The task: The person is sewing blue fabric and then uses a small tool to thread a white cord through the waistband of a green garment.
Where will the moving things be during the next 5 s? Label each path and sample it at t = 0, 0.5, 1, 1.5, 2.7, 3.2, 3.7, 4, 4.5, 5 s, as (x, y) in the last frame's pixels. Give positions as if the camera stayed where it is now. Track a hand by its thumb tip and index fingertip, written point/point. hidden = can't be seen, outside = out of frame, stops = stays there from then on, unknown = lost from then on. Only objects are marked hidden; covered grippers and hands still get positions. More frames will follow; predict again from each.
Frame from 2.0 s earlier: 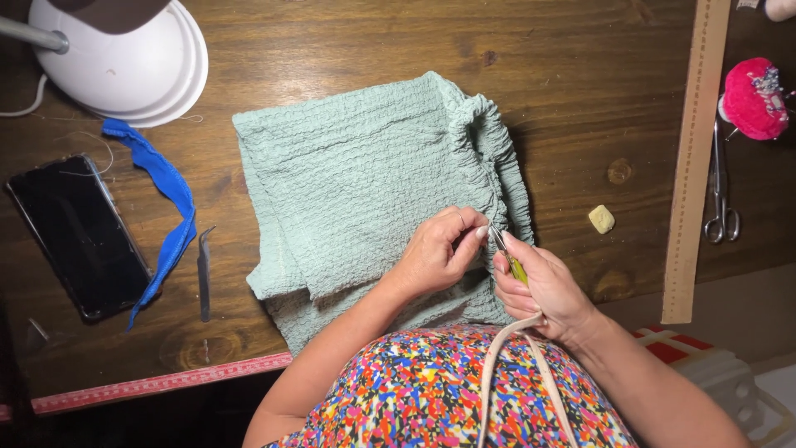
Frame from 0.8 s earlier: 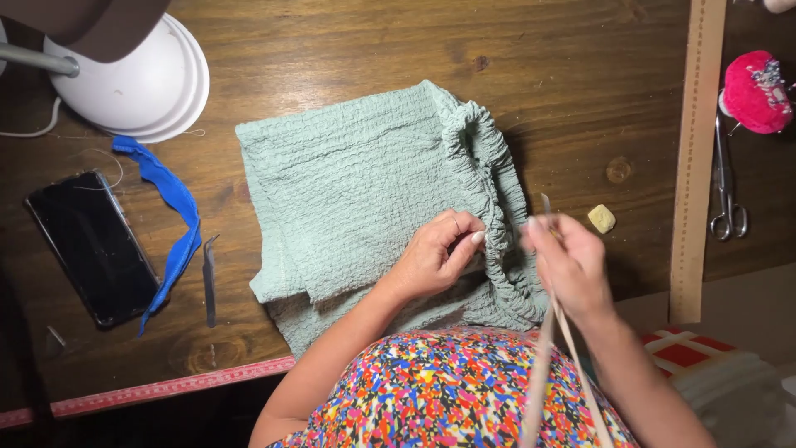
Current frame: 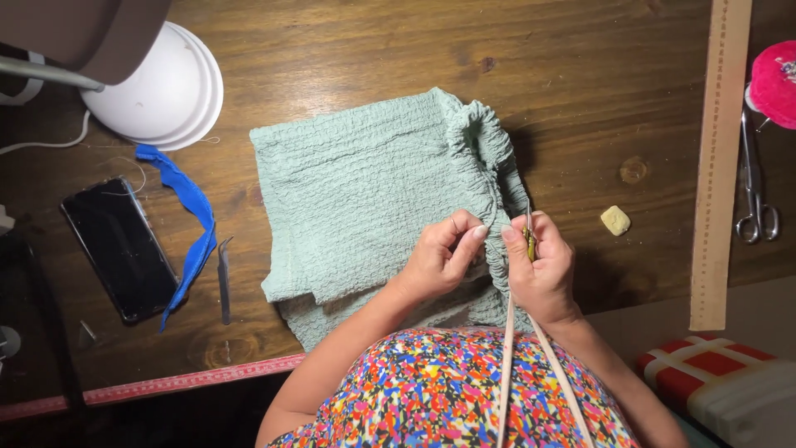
yellow-handled thread snips: (530, 241) (534, 229) (533, 264) (522, 275) (514, 272) (517, 270) (517, 270) (520, 267) (519, 273) (526, 243)
left hand: (482, 231)/(486, 244) (486, 228)/(492, 238) (492, 222)/(497, 231) (494, 217)/(499, 228) (494, 216)/(499, 229) (494, 218)/(499, 230) (497, 219)/(501, 232) (497, 222)/(502, 234) (496, 222)/(501, 235) (484, 228)/(489, 241)
right hand: (512, 226)/(513, 228) (514, 218)/(514, 225) (543, 235)/(509, 264) (519, 240)/(499, 271) (507, 234)/(499, 264) (512, 235)/(499, 261) (512, 234)/(501, 265) (516, 232)/(500, 265) (518, 239)/(504, 276) (509, 225)/(511, 239)

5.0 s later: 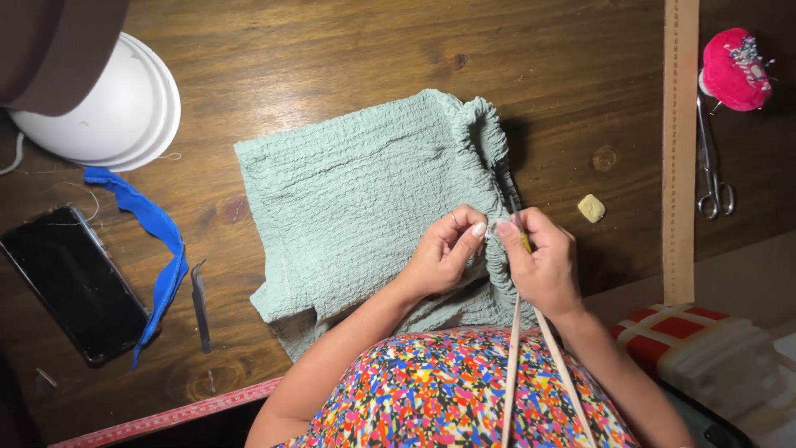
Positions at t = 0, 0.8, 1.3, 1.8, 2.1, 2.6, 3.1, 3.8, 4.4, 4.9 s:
yellow-handled thread snips: (524, 239) (516, 254) (530, 236) (513, 279) (512, 280) (518, 283) (510, 280) (521, 281) stops
left hand: (483, 227)/(489, 240) (489, 242)/(477, 247) (487, 239)/(488, 239) (489, 232)/(494, 239) (492, 230)/(493, 239) (493, 227)/(492, 240) (494, 228)/(495, 239) (496, 230)/(496, 240) stops
right hand: (506, 223)/(508, 236) (502, 234)/(508, 244) (512, 223)/(514, 231) (520, 245)/(490, 276) (513, 242)/(490, 268) (517, 243)/(495, 270) (507, 241)/(491, 267) (515, 242)/(498, 271) stops

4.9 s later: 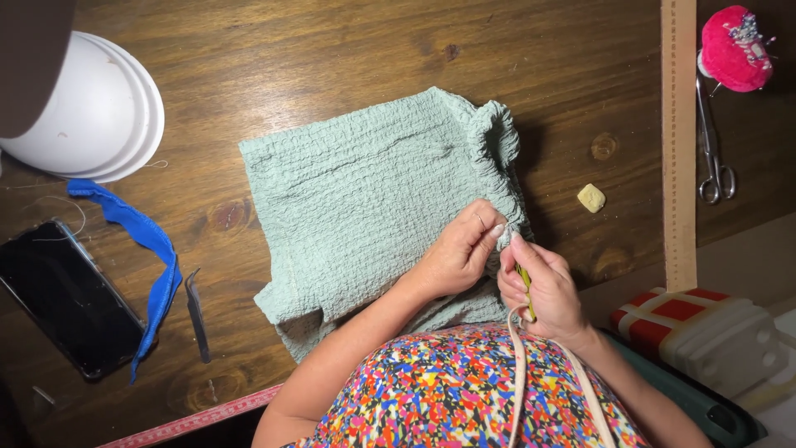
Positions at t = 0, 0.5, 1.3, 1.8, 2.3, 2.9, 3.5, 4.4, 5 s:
mint green crinkled shorts: (387, 220) (389, 220) (388, 245) (376, 251) (383, 251) (379, 254) (387, 245) (395, 233) (401, 230)
yellow-handled thread snips: (524, 275) (525, 274) (520, 260) (513, 258) (504, 259) (519, 246) (549, 280) (529, 286) (535, 285)
left hand: (502, 226)/(502, 235) (500, 226)/(502, 237) (481, 245)/(485, 247) (483, 267)/(467, 268) (472, 250)/(471, 229) (483, 263)/(481, 259) (499, 239)/(498, 250) (509, 240)/(508, 244) (520, 238)/(518, 243)
right hand: (516, 233)/(501, 266) (522, 238)/(504, 267) (501, 240)/(506, 250) (489, 252)/(489, 248) (484, 254)/(489, 258) (498, 239)/(499, 246) (556, 256)/(521, 263) (533, 258)/(505, 276) (536, 250)/(514, 269)

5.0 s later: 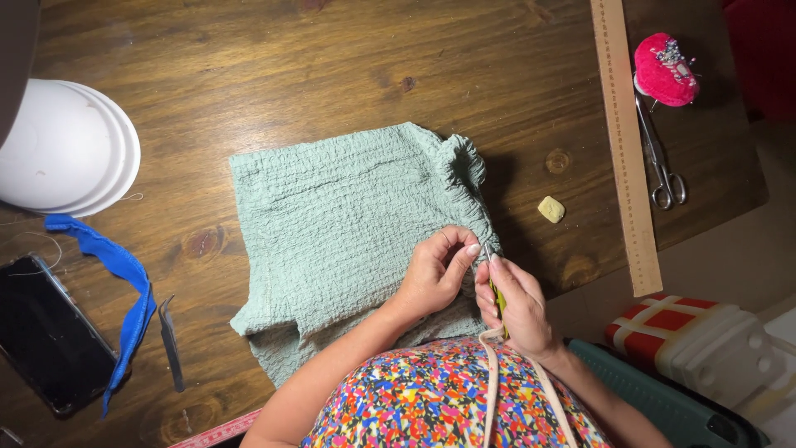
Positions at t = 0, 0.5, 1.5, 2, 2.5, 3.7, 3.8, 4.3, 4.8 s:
mint green crinkled shorts: (363, 244) (368, 238) (348, 279) (341, 282) (318, 262) (326, 243) (325, 241) (326, 237) (324, 230)
yellow-handled thread snips: (496, 291) (520, 295) (468, 248) (454, 232) (457, 240) (437, 261) (436, 265) (437, 255) (484, 273)
left hand: (477, 246)/(477, 251) (468, 236)/(473, 244) (388, 293)/(381, 280) (374, 253)/(379, 237) (348, 232)/(342, 221) (387, 261)/(378, 258) (389, 256)/(380, 251) (397, 253)/(393, 251) (404, 242)/(404, 247)
right hand: (495, 258)/(476, 277) (521, 261)/(501, 279) (435, 253)/(438, 249) (411, 221)/(421, 232) (419, 250)/(441, 241) (413, 256)/(421, 259) (409, 262)/(421, 265) (410, 240)/(415, 238) (478, 250)/(446, 263)

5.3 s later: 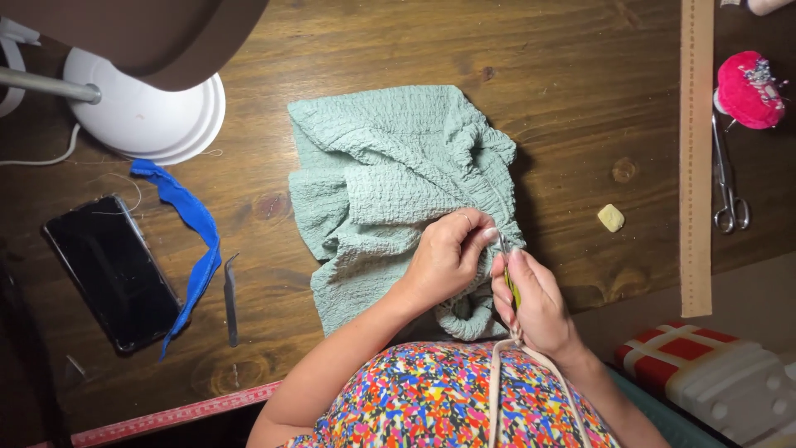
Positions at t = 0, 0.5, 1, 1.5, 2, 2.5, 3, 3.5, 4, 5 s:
mint green crinkled shorts: (404, 209) (405, 209) (407, 210) (409, 211) (419, 213) stops
yellow-handled thread snips: (510, 281) (511, 280) (510, 281) (544, 263) (547, 263) (538, 259) (579, 264) (522, 285) (521, 286) (529, 286)
left hand: (493, 229)/(491, 232) (497, 231)/(497, 233) (498, 233)/(503, 235) (501, 238)/(501, 237) (498, 261)/(487, 235) (494, 242)/(476, 236) (503, 241)/(503, 235) (509, 242)/(512, 236) (511, 245)/(516, 238) (515, 245)/(517, 242)
right hand: (520, 249)/(492, 269) (521, 250)/(495, 270) (517, 245)/(496, 269) (519, 245)/(524, 249) (523, 237)/(516, 247) (516, 241)/(523, 254) (576, 231)/(561, 240) (537, 254)/(502, 271) (536, 254)/(506, 274) (542, 255)/(513, 279)

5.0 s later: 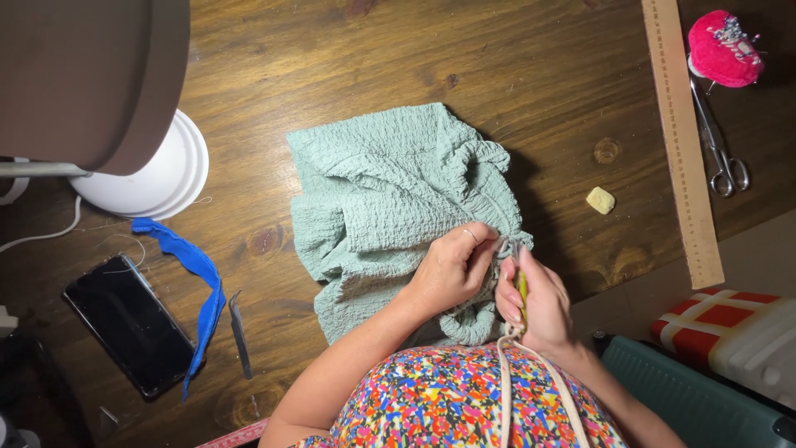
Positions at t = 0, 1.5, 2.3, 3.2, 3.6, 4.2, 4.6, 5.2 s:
yellow-handled thread snips: (521, 281) (531, 234) (530, 231) (518, 284) (523, 285) (523, 252) (525, 250) (542, 243)
left hand: (498, 244)/(500, 240) (479, 235)/(468, 240) (486, 243)/(483, 243) (494, 245)/(491, 241) (494, 244)/(495, 245) (493, 248)/(489, 248) (497, 260)/(478, 252) (499, 245)/(488, 246)
right hand: (529, 249)/(505, 276) (502, 216)/(497, 211) (509, 217)/(503, 222) (516, 256)/(492, 277) (515, 251)/(500, 280) (504, 232)/(507, 241) (501, 230)/(500, 247) (520, 219)/(513, 232)

